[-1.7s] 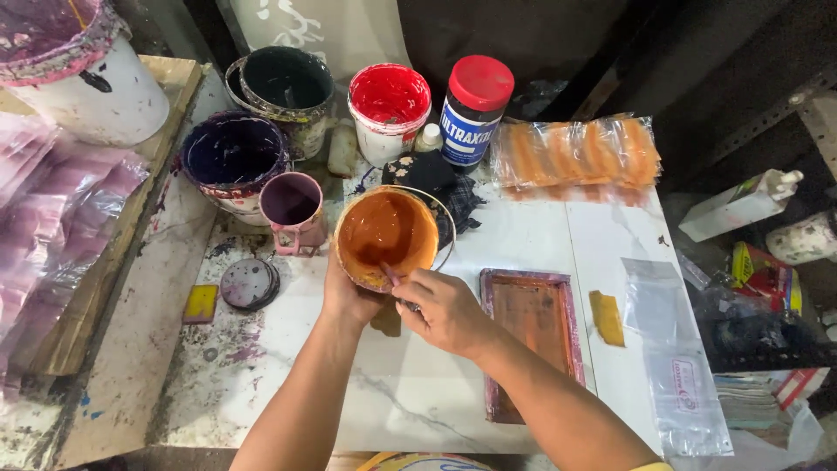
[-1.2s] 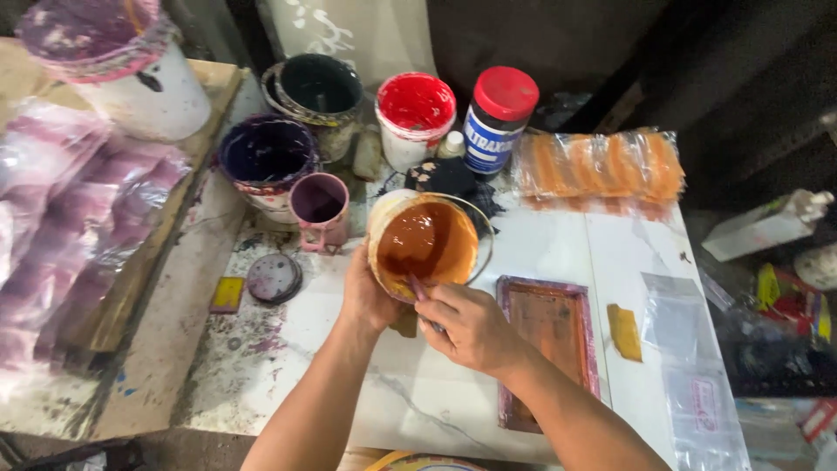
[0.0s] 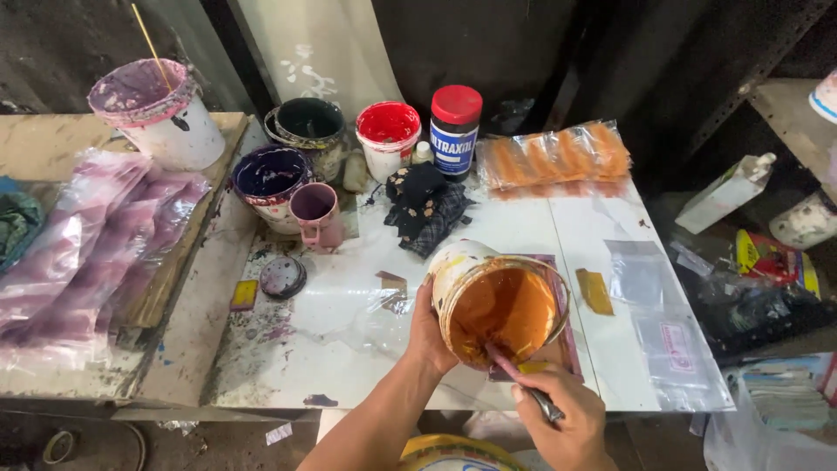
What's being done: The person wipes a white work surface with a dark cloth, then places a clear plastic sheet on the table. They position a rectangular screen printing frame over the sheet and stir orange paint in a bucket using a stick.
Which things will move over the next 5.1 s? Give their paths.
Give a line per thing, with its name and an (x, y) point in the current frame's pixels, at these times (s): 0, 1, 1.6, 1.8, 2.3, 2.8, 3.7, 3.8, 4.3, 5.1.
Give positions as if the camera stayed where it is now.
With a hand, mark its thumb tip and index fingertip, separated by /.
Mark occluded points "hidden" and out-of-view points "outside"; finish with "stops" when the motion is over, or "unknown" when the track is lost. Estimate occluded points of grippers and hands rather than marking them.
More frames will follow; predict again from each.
pink stirring stick: (514, 373) (511, 377) (501, 369) (523, 335) (508, 368) (526, 333) (525, 338) (534, 344) (509, 360) (513, 342)
right hand: (517, 387)/(519, 381) (524, 394)/(517, 385) (499, 375)/(492, 355) (523, 353)/(522, 344) (506, 376)/(499, 355) (532, 362)/(534, 344) (530, 359)/(530, 348) (540, 369)/(543, 355) (504, 364)/(505, 356) (520, 370)/(520, 352)

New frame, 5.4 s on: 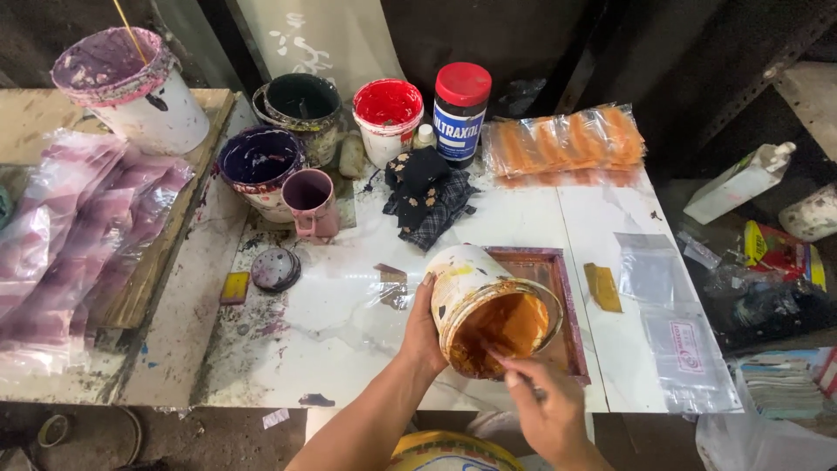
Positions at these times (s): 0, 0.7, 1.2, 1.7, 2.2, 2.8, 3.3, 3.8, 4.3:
pink stirring stick: (507, 365) (510, 362) (518, 338) (505, 362) (529, 342) (520, 352) (514, 354) (525, 339) (523, 338)
right hand: (509, 379)/(506, 366) (520, 377)/(511, 360) (525, 377)/(527, 356) (508, 372)/(501, 357) (532, 364)/(532, 345) (541, 377)/(534, 362) (513, 361)/(517, 352) (520, 363)/(527, 341) (523, 362)/(524, 347)

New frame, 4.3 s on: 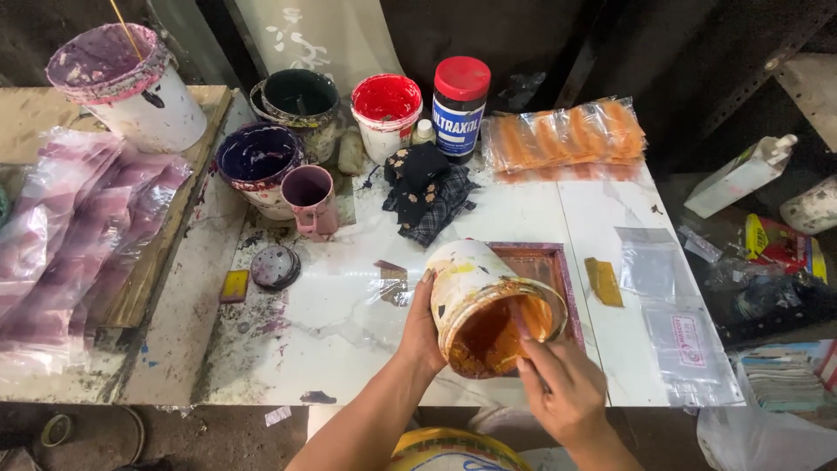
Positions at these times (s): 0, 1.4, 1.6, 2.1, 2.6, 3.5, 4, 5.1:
pink stirring stick: (524, 335) (526, 338) (501, 361) (507, 364) (487, 369) (498, 365) (493, 362) (510, 353)
right hand: (524, 359)/(525, 343) (526, 356)/(530, 337) (497, 367)/(489, 350) (518, 387)/(510, 365) (482, 387)/(480, 368) (493, 378)/(492, 366) (495, 373)/(493, 357) (509, 360)/(508, 350)

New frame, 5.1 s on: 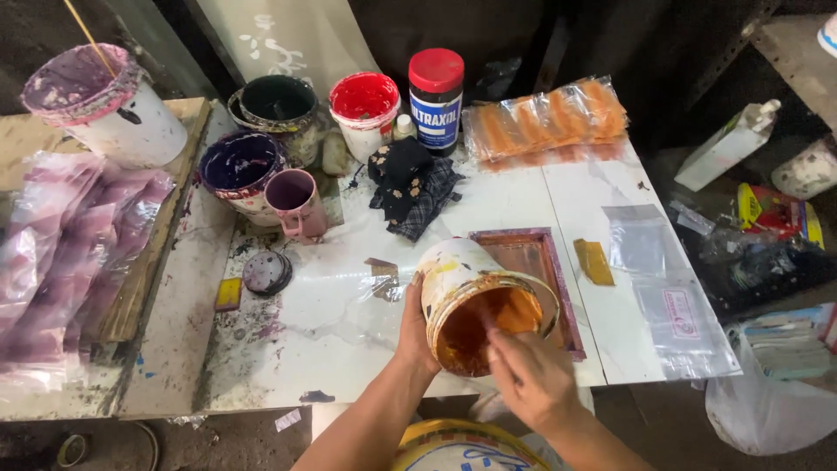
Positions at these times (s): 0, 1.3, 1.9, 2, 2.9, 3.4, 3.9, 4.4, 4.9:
pink stirring stick: (497, 336) (471, 353) (513, 327) (487, 340) (502, 358) (514, 331) (519, 344) (502, 351) (496, 349)
right hand: (497, 344)/(495, 333) (477, 369)/(470, 354) (513, 352)/(515, 337) (493, 371)/(490, 364) (513, 371)/(505, 358) (521, 364)/(521, 346) (531, 357)/(515, 339) (512, 365)/(507, 354) (500, 359)/(493, 351)

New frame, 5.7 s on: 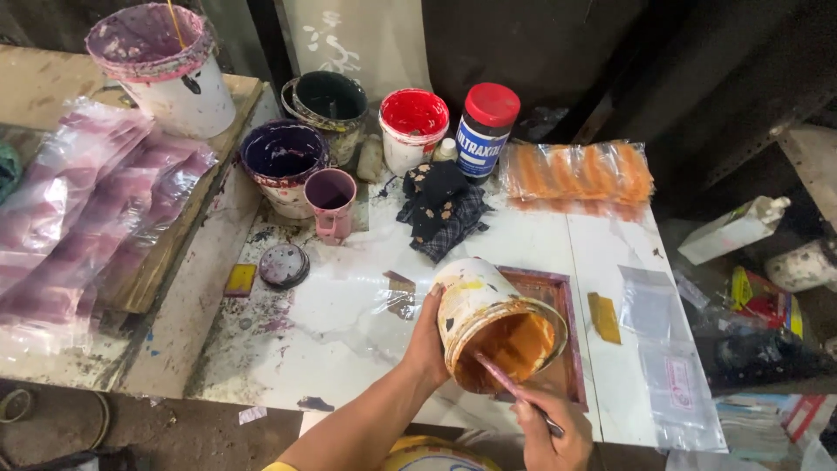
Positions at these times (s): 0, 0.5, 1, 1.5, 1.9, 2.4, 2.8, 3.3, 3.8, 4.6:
pink stirring stick: (513, 387) (515, 385) (530, 364) (534, 372) (521, 384) (519, 371) (513, 384) (536, 360) (527, 374) (534, 363)
right hand: (524, 398)/(515, 391) (518, 397)/(514, 387) (524, 400)/(529, 381) (535, 386)/(532, 368) (535, 406)/(527, 390) (515, 385)/(517, 371) (517, 394)/(510, 377) (543, 393)/(543, 372) (527, 383)/(527, 370) (534, 393)/(539, 376)

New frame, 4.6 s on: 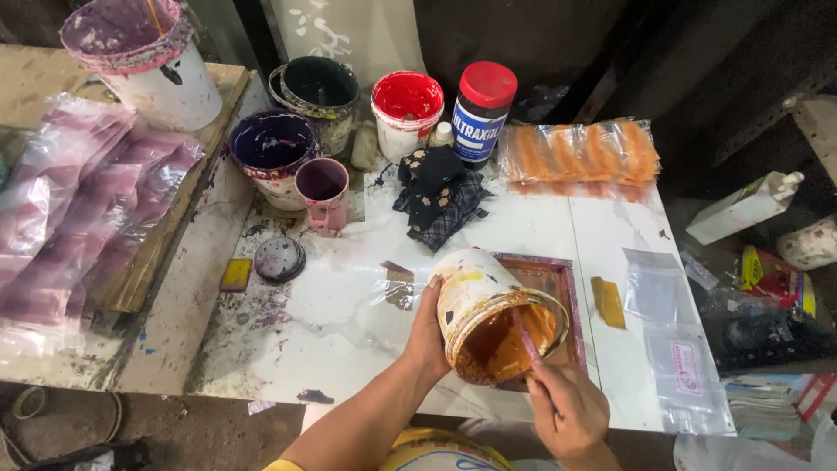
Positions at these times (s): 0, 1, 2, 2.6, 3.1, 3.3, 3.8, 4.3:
pink stirring stick: (532, 351) (526, 374) (539, 345) (510, 366) (520, 369) (525, 351) (517, 367) (508, 373)
right hand: (533, 381)/(538, 364) (543, 397)/(537, 386) (547, 371)/(549, 357) (517, 382)/(511, 370) (529, 376)/(523, 369) (530, 388)/(532, 367) (519, 374)/(518, 359) (523, 391)/(514, 375)

